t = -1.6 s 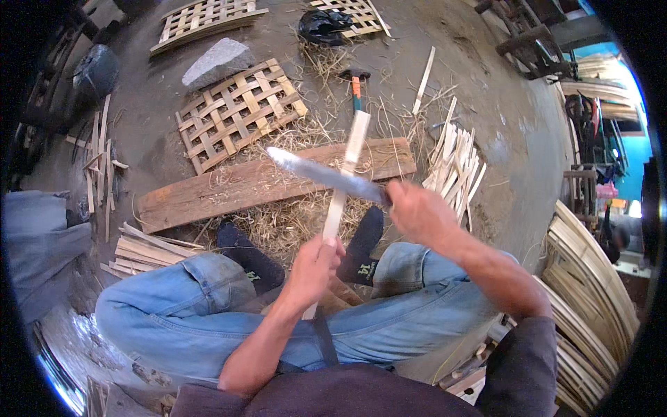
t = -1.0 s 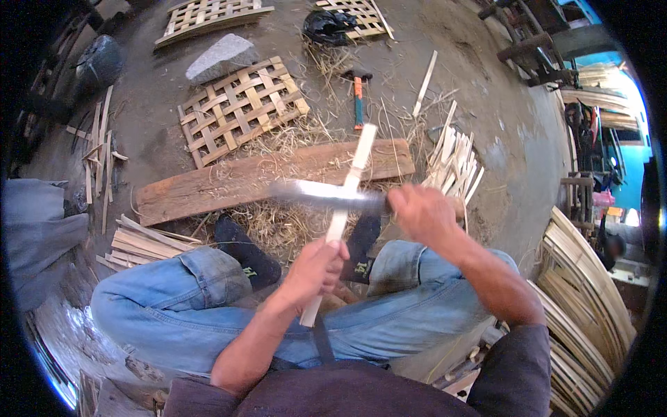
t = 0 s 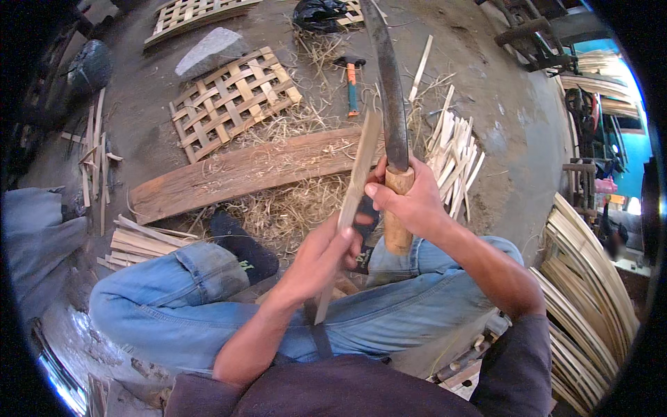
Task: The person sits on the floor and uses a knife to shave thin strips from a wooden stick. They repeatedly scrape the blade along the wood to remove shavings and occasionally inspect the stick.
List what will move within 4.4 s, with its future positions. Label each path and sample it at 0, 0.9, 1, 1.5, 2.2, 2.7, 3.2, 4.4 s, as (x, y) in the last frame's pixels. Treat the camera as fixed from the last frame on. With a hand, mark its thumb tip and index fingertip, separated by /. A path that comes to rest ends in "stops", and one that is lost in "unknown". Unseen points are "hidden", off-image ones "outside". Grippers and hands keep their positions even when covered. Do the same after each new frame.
pale flat bamboo strip: (349, 208) (266, 195) (240, 168) (231, 175) (218, 187) (223, 190) (237, 190) (251, 184)
long knife with wooden handle: (395, 130) (336, 145) (338, 159) (252, 199) (234, 226) (226, 224) (245, 210) (246, 195)
left hand: (348, 227)/(363, 223) (244, 175)/(225, 153) (217, 171)/(200, 158) (206, 186)/(193, 158) (204, 206)/(176, 188) (206, 208)/(177, 190) (225, 211)/(198, 187) (242, 209)/(211, 186)
right hand: (369, 187)/(377, 175) (327, 214)/(340, 195) (333, 208)/(348, 193) (266, 254)/(278, 235) (256, 273)/(274, 264) (255, 266)/(272, 258) (273, 236)/(288, 243) (276, 232)/(286, 246)

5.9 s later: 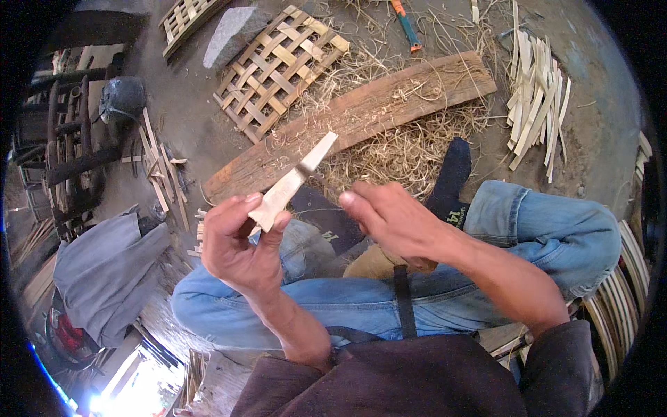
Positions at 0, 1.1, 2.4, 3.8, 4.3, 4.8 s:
pale flat bamboo strip: (297, 176) (293, 177) (291, 177) (285, 186) (284, 193) (290, 191)
long knife with wooden handle: (315, 181) (290, 190) (296, 182) (295, 193) (289, 207) (275, 214)
left hand: (293, 214)/(250, 199) (275, 211)/(237, 200) (273, 211)/(237, 197) (265, 211)/(219, 200) (257, 233)/(222, 210) (264, 237)/(229, 219)
right hand: (343, 199)/(357, 209) (331, 216)/(353, 219) (332, 213)/(351, 216) (333, 241)/(346, 220) (324, 248)/(342, 237) (324, 257)/(343, 242)

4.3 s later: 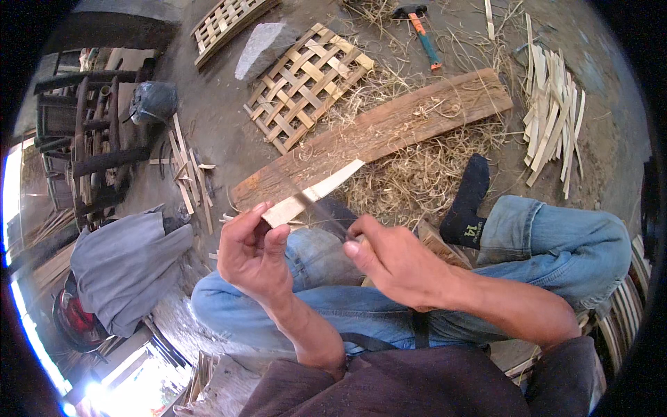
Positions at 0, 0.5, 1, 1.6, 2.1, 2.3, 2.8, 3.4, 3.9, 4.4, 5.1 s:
long knife with wooden handle: (316, 210) (303, 215) (319, 205) (310, 208) (321, 209) (309, 214) (319, 204) (303, 220) (320, 204) stops
left hand: (285, 228)/(254, 207) (292, 232)/(259, 215) (294, 234)/(262, 215) (295, 230)/(262, 211) (287, 234)/(257, 211) (287, 230)/(254, 213) (282, 228)/(251, 215) (279, 226)/(250, 211) (280, 224)/(252, 208) (290, 221)/(259, 205) (298, 231)/(269, 210)
right hand: (346, 248)/(363, 241) (346, 256)/(364, 246) (356, 241)/(380, 232) (353, 246)/(375, 239) (356, 229)/(378, 231) (356, 253)/(367, 241) (353, 251)/(376, 241) (353, 257)/(374, 244) (360, 241)/(380, 230) (361, 232)/(382, 226) (363, 237)/(378, 233)

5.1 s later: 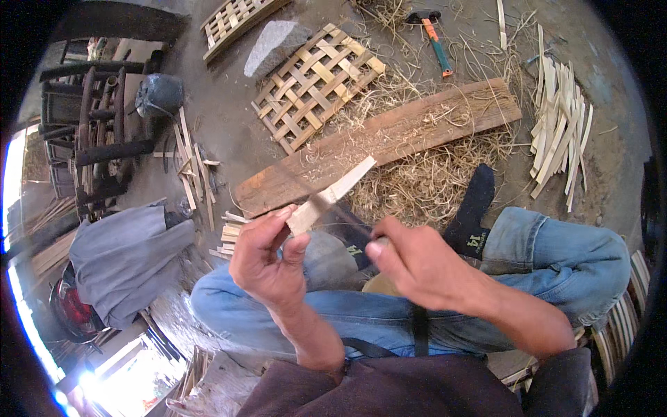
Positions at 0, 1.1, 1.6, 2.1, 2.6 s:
long knife with wooden handle: (333, 208) (339, 195) (331, 215) (326, 218) (320, 225)
left hand: (307, 238)/(278, 214) (301, 250)/(271, 224) (298, 242)/(262, 222) (297, 241)/(263, 219) (301, 245)/(267, 223)
right hand: (371, 245)/(386, 242) (373, 238)/(388, 235) (358, 262)/(378, 256) (364, 261)/(381, 259) (364, 260)/(374, 254)

